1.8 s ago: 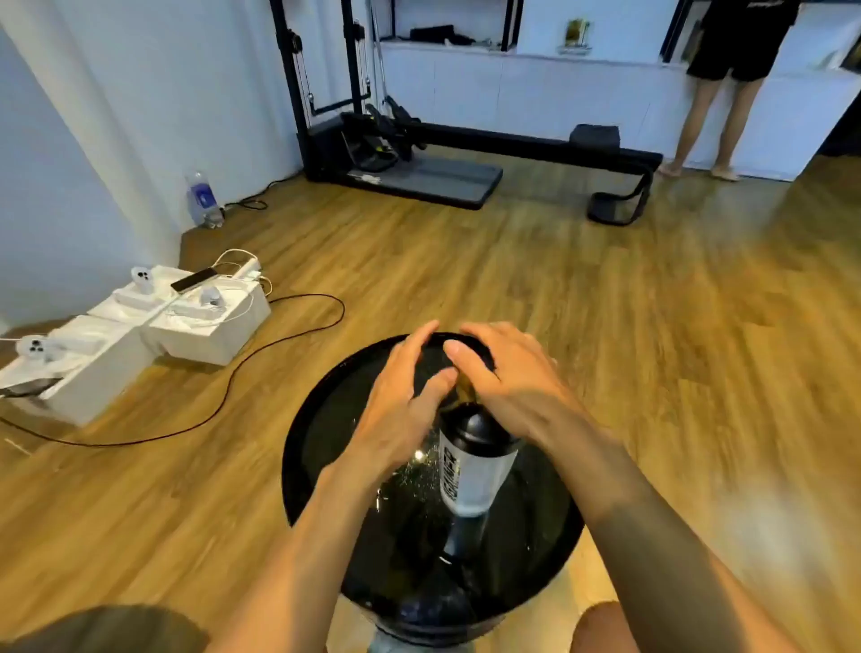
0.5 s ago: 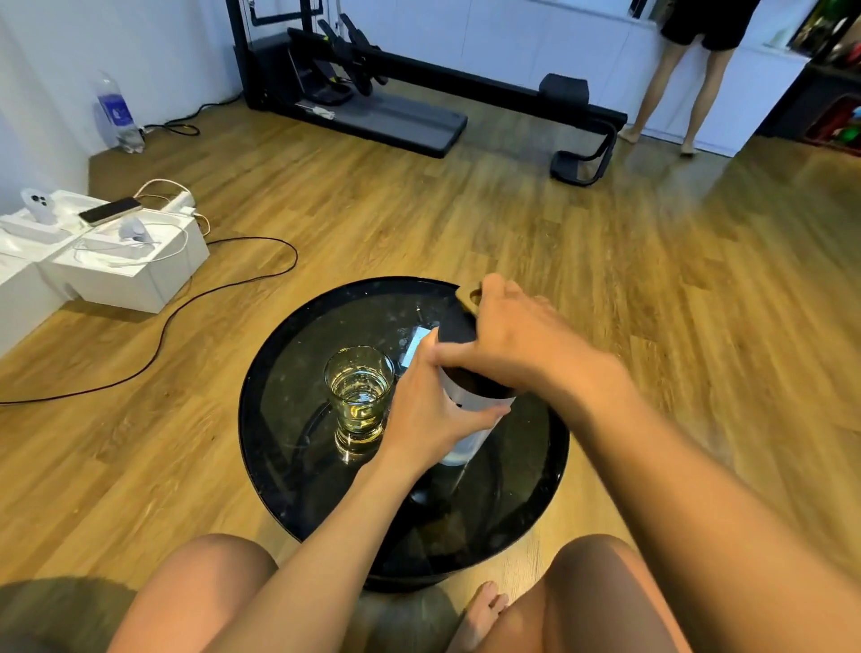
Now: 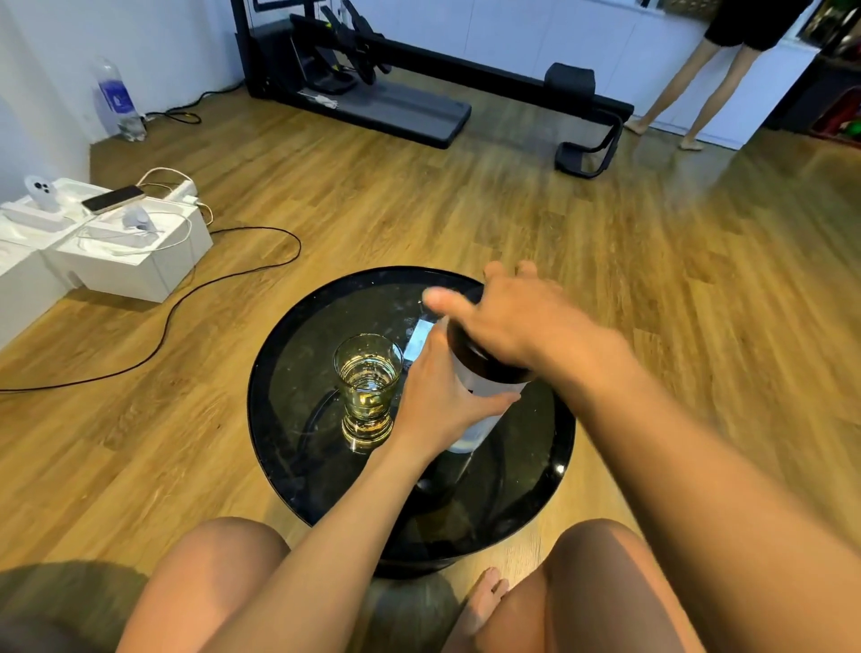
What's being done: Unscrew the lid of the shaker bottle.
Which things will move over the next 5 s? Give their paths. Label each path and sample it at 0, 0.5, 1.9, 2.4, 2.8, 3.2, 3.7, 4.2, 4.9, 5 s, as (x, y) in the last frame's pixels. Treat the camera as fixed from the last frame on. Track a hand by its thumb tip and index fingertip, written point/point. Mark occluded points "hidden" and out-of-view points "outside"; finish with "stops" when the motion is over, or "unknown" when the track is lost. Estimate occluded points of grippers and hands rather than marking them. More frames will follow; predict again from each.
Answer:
translucent shaker bottle: (480, 404) (482, 403) (483, 400) (481, 396) (483, 393) (484, 398) (481, 394) (484, 392) (489, 379) (490, 375)
black shaker lid with gold cap: (488, 353) (501, 340) (497, 341) (498, 344) (494, 342) (501, 345) (497, 338) (500, 332) (517, 309) (545, 300)
right hand: (430, 314)/(476, 274) (449, 344)/(472, 264) (466, 370)/(447, 297) (432, 324)/(458, 263) (445, 349)/(467, 290) (443, 323)/(428, 303) (454, 320)/(500, 289) (475, 300)/(507, 305) (529, 278)/(552, 291) (565, 272)/(570, 293)

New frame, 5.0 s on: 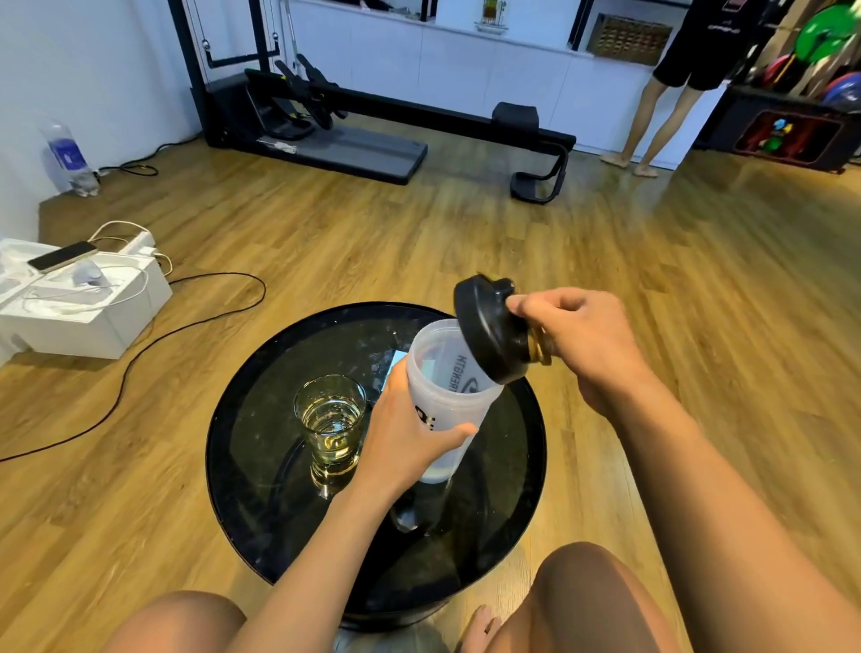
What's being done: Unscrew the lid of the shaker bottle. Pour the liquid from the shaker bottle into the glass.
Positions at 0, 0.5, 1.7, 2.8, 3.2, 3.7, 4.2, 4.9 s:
translucent shaker bottle: (448, 408) (448, 408) (432, 404) (412, 406) stops
black shaker lid with gold cap: (494, 329) (509, 429) hidden (459, 480) stops
left hand: (475, 430)/(425, 352) (467, 438)/(425, 373) (442, 412)/(416, 387) (405, 393)/(402, 395) (403, 395)/(399, 400) stops
right hand: (508, 300)/(517, 320) (512, 413)/(525, 421) (412, 457)/(435, 353) (397, 462)/(415, 350) (397, 464)/(415, 352) (398, 466)/(413, 356) stops

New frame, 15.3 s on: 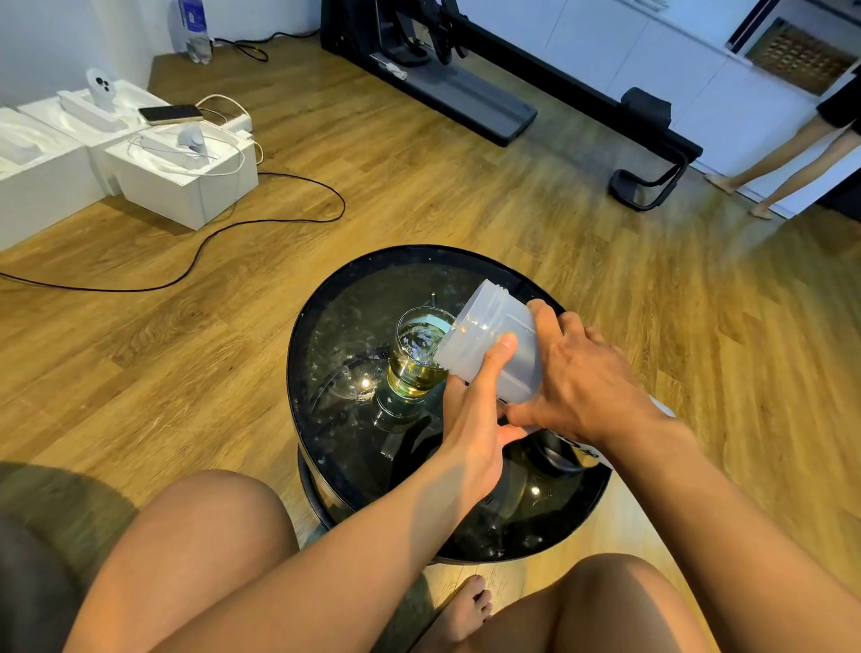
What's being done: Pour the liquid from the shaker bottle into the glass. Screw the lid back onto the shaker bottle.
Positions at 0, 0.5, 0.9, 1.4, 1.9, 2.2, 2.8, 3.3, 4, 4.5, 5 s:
translucent shaker bottle: (522, 365) (521, 363) (521, 364) (522, 362) (521, 362) (521, 362) (521, 362) (519, 362) (519, 362) (525, 364) (560, 378)
left hand: (517, 344)/(496, 348) (518, 344)/(497, 349) (519, 343)/(497, 349) (516, 344)/(498, 349) (517, 344)/(498, 351) (516, 343)/(497, 346) (516, 343)/(496, 346) (518, 342)/(497, 346) (519, 343)/(498, 347) (527, 343)/(504, 347) (592, 376)/(530, 311)
right hand: (495, 417)/(530, 304) (494, 416)/(529, 302) (494, 417)/(529, 303) (494, 417)/(529, 302) (493, 416)/(529, 302) (494, 417)/(528, 301) (493, 417)/(528, 300) (493, 416)/(526, 301) (492, 415)/(526, 301) (498, 415)/(535, 305) (528, 403)/(582, 312)

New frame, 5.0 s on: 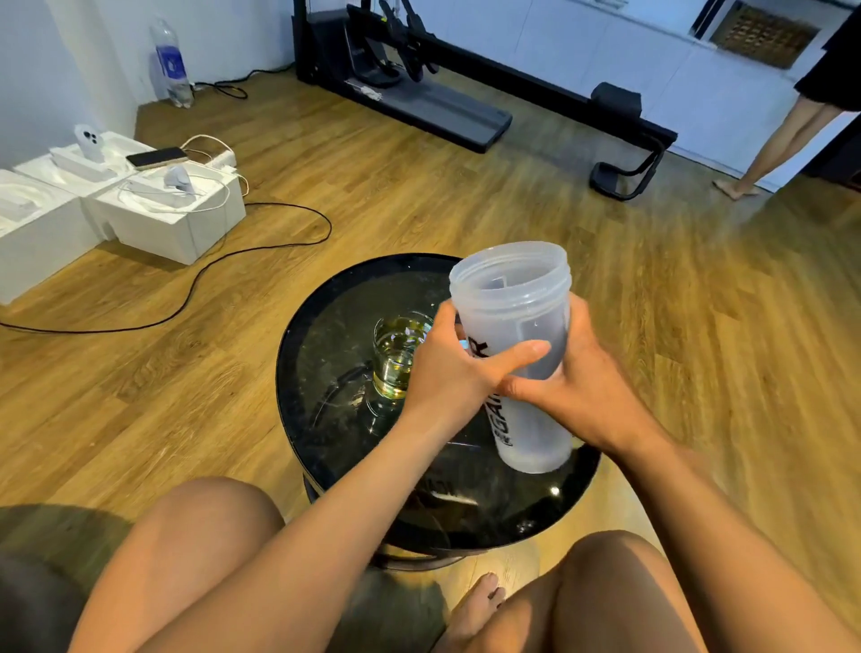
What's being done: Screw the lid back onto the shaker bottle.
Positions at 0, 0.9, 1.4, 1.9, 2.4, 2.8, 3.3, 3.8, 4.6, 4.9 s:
translucent shaker bottle: (522, 361) (505, 397) (505, 397) (505, 397) (505, 397) (493, 425) (492, 417) (497, 415) (494, 423) (492, 424)
black shaker lid with gold cap: (543, 430) (556, 431) (538, 412) (598, 404) (632, 315) (526, 335) (522, 336) (533, 331) (524, 342) (526, 346)
left hand: (547, 354)/(491, 302) (519, 515)/(478, 495) (549, 484)/(525, 401) (602, 464)/(593, 385) (618, 399)/(594, 256) (542, 408)/(476, 288) (536, 410)/(495, 322) (535, 416)/(483, 350) (545, 414)/(494, 338) (539, 414)/(497, 356)
right hand: (491, 386)/(538, 298) (527, 448)/(557, 389) (524, 428)/(558, 375) (573, 413)/(608, 366) (576, 369)/(585, 240) (496, 381)/(498, 262) (517, 395)/(481, 273) (481, 355)/(524, 261) (504, 402)/(488, 277) (468, 354)/(523, 280)

